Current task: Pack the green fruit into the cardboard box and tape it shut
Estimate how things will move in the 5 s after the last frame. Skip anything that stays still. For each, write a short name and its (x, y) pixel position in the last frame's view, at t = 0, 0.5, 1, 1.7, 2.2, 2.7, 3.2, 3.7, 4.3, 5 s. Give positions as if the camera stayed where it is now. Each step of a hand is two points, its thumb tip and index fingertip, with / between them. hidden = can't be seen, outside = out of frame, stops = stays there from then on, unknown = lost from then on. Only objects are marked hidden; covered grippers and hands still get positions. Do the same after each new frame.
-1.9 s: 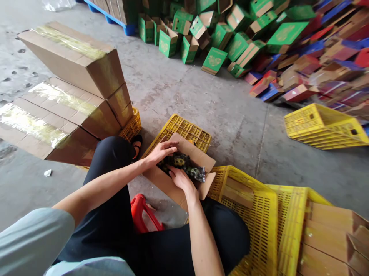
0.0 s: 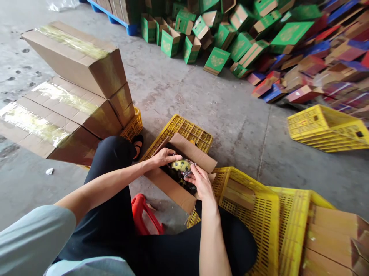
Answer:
plastic-wrapped spotted green fruit: (182, 166) (192, 175) hidden hidden hidden hidden hidden hidden hidden hidden
plastic-wrapped spotted green fruit: hidden (179, 164) (179, 164) (179, 164) (183, 156) (183, 161) (184, 162) (184, 165) (182, 173) hidden
plastic-wrapped spotted green fruit: hidden hidden hidden hidden hidden hidden hidden hidden (175, 156) (184, 160)
left hand: (183, 158)/(175, 163) (172, 161)/(176, 157) (169, 164)/(175, 157) (166, 166)/(171, 165) (180, 153)/(183, 146) (181, 153)/(175, 152) (175, 151)/(176, 149) (169, 162)/(173, 157) (172, 150)/(175, 146) (183, 159)/(184, 150)
right hand: (190, 163)/(186, 163) (200, 168)/(194, 165) (182, 171)/(179, 168) (190, 166)/(186, 163) (192, 160)/(191, 155) (191, 164)/(194, 161) (191, 167)/(193, 167) (192, 169)/(193, 169) (183, 167)/(181, 166) (190, 162)/(190, 158)

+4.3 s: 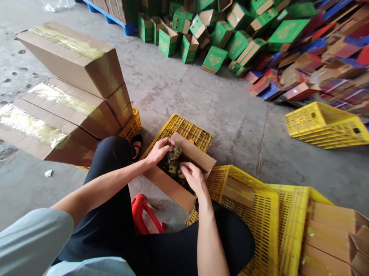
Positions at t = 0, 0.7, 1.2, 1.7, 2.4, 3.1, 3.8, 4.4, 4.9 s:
plastic-wrapped spotted green fruit: (174, 155) (183, 160) (183, 164) (186, 165) (182, 161) (180, 160) (178, 164) (176, 166) hidden
left hand: (171, 149)/(174, 145) (182, 158)/(183, 149) (183, 159)/(186, 159) (182, 159)/(187, 158) (180, 150)/(183, 156) (179, 166)/(183, 147) (179, 155)/(175, 159) (172, 158)/(175, 155) (173, 171)/(172, 166)
right hand: (182, 166)/(180, 165) (188, 161)/(189, 157) (193, 159)/(192, 159) (198, 158)/(197, 158) (184, 167)/(188, 161) (186, 162)/(187, 157) (190, 173)/(189, 174) (172, 172)/(176, 161) (180, 176)/(189, 164)

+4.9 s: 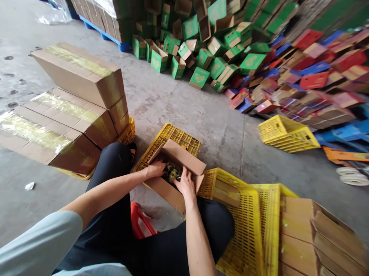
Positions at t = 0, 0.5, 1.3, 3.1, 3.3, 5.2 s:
open cardboard box: (172, 175) (166, 190) (168, 180) stops
plastic-wrapped spotted green fruit: hidden hidden hidden (158, 168) (156, 169) (174, 179)
left hand: (168, 174)/(167, 169) (160, 182)/(159, 175) (160, 180)/(162, 175) (152, 161)/(158, 166) (150, 159)/(160, 167) unknown
right hand: (175, 178)/(182, 167) (171, 190)/(178, 180) (167, 188)/(172, 176) (158, 181)/(163, 172) (160, 179)/(162, 174) (182, 183)/(182, 184)

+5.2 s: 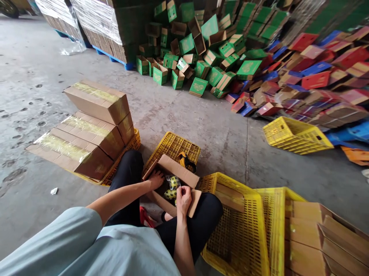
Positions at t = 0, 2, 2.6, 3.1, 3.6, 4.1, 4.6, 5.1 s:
plastic-wrapped spotted green fruit: (174, 183) hidden (177, 193) (161, 183) (155, 181) stops
right hand: (180, 186)/(180, 188) (162, 176)/(158, 174) (181, 189)/(181, 183) (167, 183)/(166, 170) (170, 197)/(175, 180) (173, 192)/(173, 189) (170, 193)/(171, 188) (166, 185)/(166, 188)

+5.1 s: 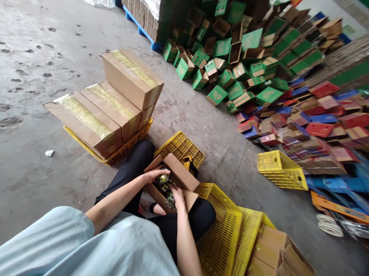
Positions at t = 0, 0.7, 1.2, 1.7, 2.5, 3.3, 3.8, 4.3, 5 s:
left hand: (170, 172)/(168, 169) (171, 173)/(168, 168) (171, 175)/(168, 170) (170, 175)/(168, 170) (171, 175)/(169, 170) (171, 174)/(169, 170) (171, 169)/(171, 175) (169, 182)/(172, 173) (168, 193)/(175, 185)
right hand: (171, 185)/(169, 187) (181, 191)/(181, 190) (171, 190)/(174, 187) (178, 187)/(179, 187) (181, 195)/(179, 186) (174, 189)/(174, 180) (171, 188)/(172, 183) (180, 193)/(182, 188) (181, 197)/(178, 189)

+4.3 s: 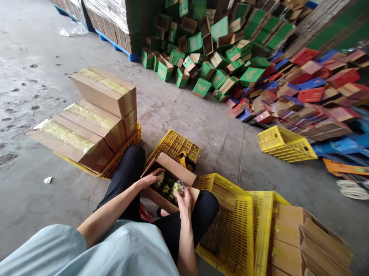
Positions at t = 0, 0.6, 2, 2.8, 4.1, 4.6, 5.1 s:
left hand: (163, 180)/(165, 171) (165, 191)/(171, 182) (155, 182)/(160, 175) (157, 182)/(159, 175) (155, 179)/(159, 170) unknown
right hand: (176, 188)/(179, 183) (180, 192)/(176, 185) (174, 197)/(173, 191) (170, 191)/(170, 189) (168, 192)/(169, 189) (167, 191)/(167, 185) (172, 188)/(168, 181)

